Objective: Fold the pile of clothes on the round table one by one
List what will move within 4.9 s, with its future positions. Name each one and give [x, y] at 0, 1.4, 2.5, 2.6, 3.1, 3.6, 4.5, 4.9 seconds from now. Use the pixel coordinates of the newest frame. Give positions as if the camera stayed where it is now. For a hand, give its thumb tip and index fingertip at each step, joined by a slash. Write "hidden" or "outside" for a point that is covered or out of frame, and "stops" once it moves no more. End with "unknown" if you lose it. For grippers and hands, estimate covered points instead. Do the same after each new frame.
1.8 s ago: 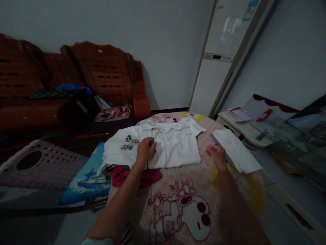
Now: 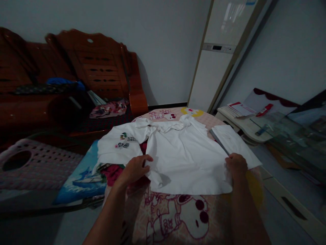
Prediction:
white T-shirt: [186, 155] [182, 156] [186, 151] [186, 151] [188, 152] [184, 157] [192, 154] [193, 154]
left hand: [147, 166]/[152, 161] [167, 124]/[167, 122] [150, 162]/[150, 147] [151, 161]/[149, 148] [150, 164]/[151, 155] [150, 175]/[154, 165] [164, 143]/[165, 141] [169, 128]/[171, 124]

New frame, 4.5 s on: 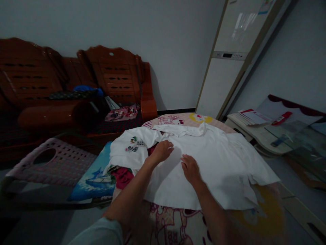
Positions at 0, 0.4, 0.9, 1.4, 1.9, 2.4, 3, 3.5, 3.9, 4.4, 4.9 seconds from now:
left hand: [171, 148]/[172, 147] [177, 134]/[179, 130] [162, 151]/[161, 142] [158, 167]/[157, 154] [179, 190]/[185, 186] [171, 137]/[171, 133] [178, 128]/[179, 129] [182, 131]/[183, 132] [182, 133]/[182, 135] [185, 141]/[188, 138] [182, 156]/[182, 147]
right hand: [183, 162]/[179, 159] [184, 163]/[180, 159] [184, 163]/[180, 159] [184, 163]/[180, 160] [183, 161]/[180, 161] [177, 172]/[175, 164] [187, 176]/[183, 161] [192, 179]/[189, 158] [192, 180]/[190, 157] [192, 180]/[187, 160] [192, 186]/[188, 163]

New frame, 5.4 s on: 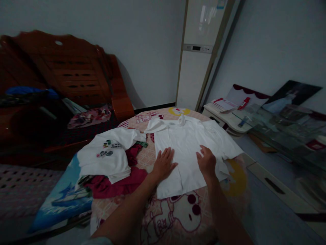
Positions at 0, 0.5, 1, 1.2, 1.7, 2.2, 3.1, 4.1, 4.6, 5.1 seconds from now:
white T-shirt: [185, 152] [187, 152] [187, 153] [187, 152] [181, 151] [180, 153] [178, 155] [180, 153] stops
left hand: [176, 164]/[174, 152] [181, 173]/[181, 158] [181, 173]/[181, 159] [181, 172]/[181, 159] [185, 168]/[187, 157] [191, 167]/[195, 160] [192, 165]/[192, 162] [194, 169]/[195, 169] [199, 174]/[201, 172] [200, 179]/[202, 178]
right hand: [198, 153]/[198, 147] [220, 159]/[221, 156] [218, 156]/[219, 152] [217, 158]/[217, 156] [199, 162]/[195, 163] [195, 134]/[195, 131] [180, 124]/[177, 125] [199, 139]/[199, 141] [207, 164]/[210, 168] [214, 167]/[214, 167]

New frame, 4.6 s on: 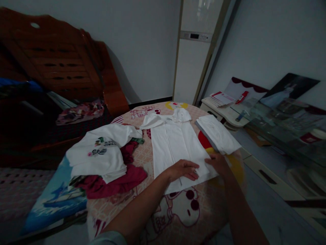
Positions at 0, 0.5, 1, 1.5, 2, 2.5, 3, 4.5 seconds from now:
left hand: [197, 170]/[200, 168] [198, 176]/[200, 174] [199, 178]/[200, 180] [168, 141]/[171, 138] [169, 130]/[166, 124] [171, 128]/[167, 121] [164, 134]/[164, 127] [169, 193]/[182, 181]
right hand: [205, 160]/[208, 163] [212, 163]/[212, 163] [203, 171]/[201, 165] [185, 164]/[186, 168] [176, 177]/[178, 179] [180, 177]/[180, 179] [179, 179]/[177, 176] [206, 178]/[196, 171]

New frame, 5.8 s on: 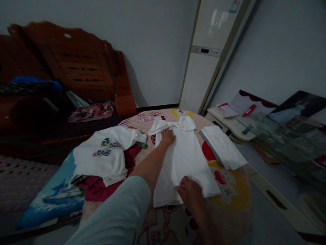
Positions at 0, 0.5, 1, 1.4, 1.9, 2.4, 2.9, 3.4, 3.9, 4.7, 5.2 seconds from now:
white T-shirt: [182, 159] [183, 158] [183, 159] [182, 157] [182, 157] [181, 157] [177, 141] [177, 141] [178, 173] [173, 173] [171, 171]
left hand: [174, 136]/[172, 131] [170, 129]/[171, 122] [172, 137]/[174, 132] [176, 162]/[176, 150] [174, 210]/[182, 188] [170, 200]/[180, 193] [164, 145]/[168, 136] [164, 164]/[173, 159] [167, 178]/[172, 175] [163, 142]/[165, 143] [154, 143]/[158, 139]
right hand: [179, 188]/[180, 187] [181, 187]/[181, 189] [182, 189]/[181, 186] [183, 194]/[180, 192] [211, 197]/[201, 185] [211, 189]/[202, 184] [199, 143]/[195, 139] [194, 159]/[190, 159] [192, 177]/[192, 184] [182, 140]/[180, 140] [188, 131]/[188, 129]

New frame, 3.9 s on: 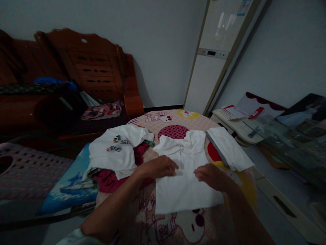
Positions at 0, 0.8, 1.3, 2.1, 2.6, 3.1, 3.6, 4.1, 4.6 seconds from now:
white T-shirt: [185, 170] [179, 171] [178, 169] [179, 165] [177, 168] [178, 171] [178, 171] [180, 170] [181, 169]
left hand: [175, 175]/[179, 172] [170, 141]/[171, 142] [161, 142]/[165, 138] [160, 128]/[160, 128] [164, 131]/[164, 125] [170, 142]/[169, 134] [169, 142]/[169, 137] [162, 140]/[164, 140] [168, 132]/[167, 133]
right hand: [199, 175]/[198, 182] [188, 140]/[185, 140] [195, 131]/[194, 130] [198, 128]/[199, 127] [190, 132]/[193, 126] [184, 138]/[181, 135] [176, 143]/[174, 144] [174, 148]/[170, 148] [167, 141]/[171, 145]

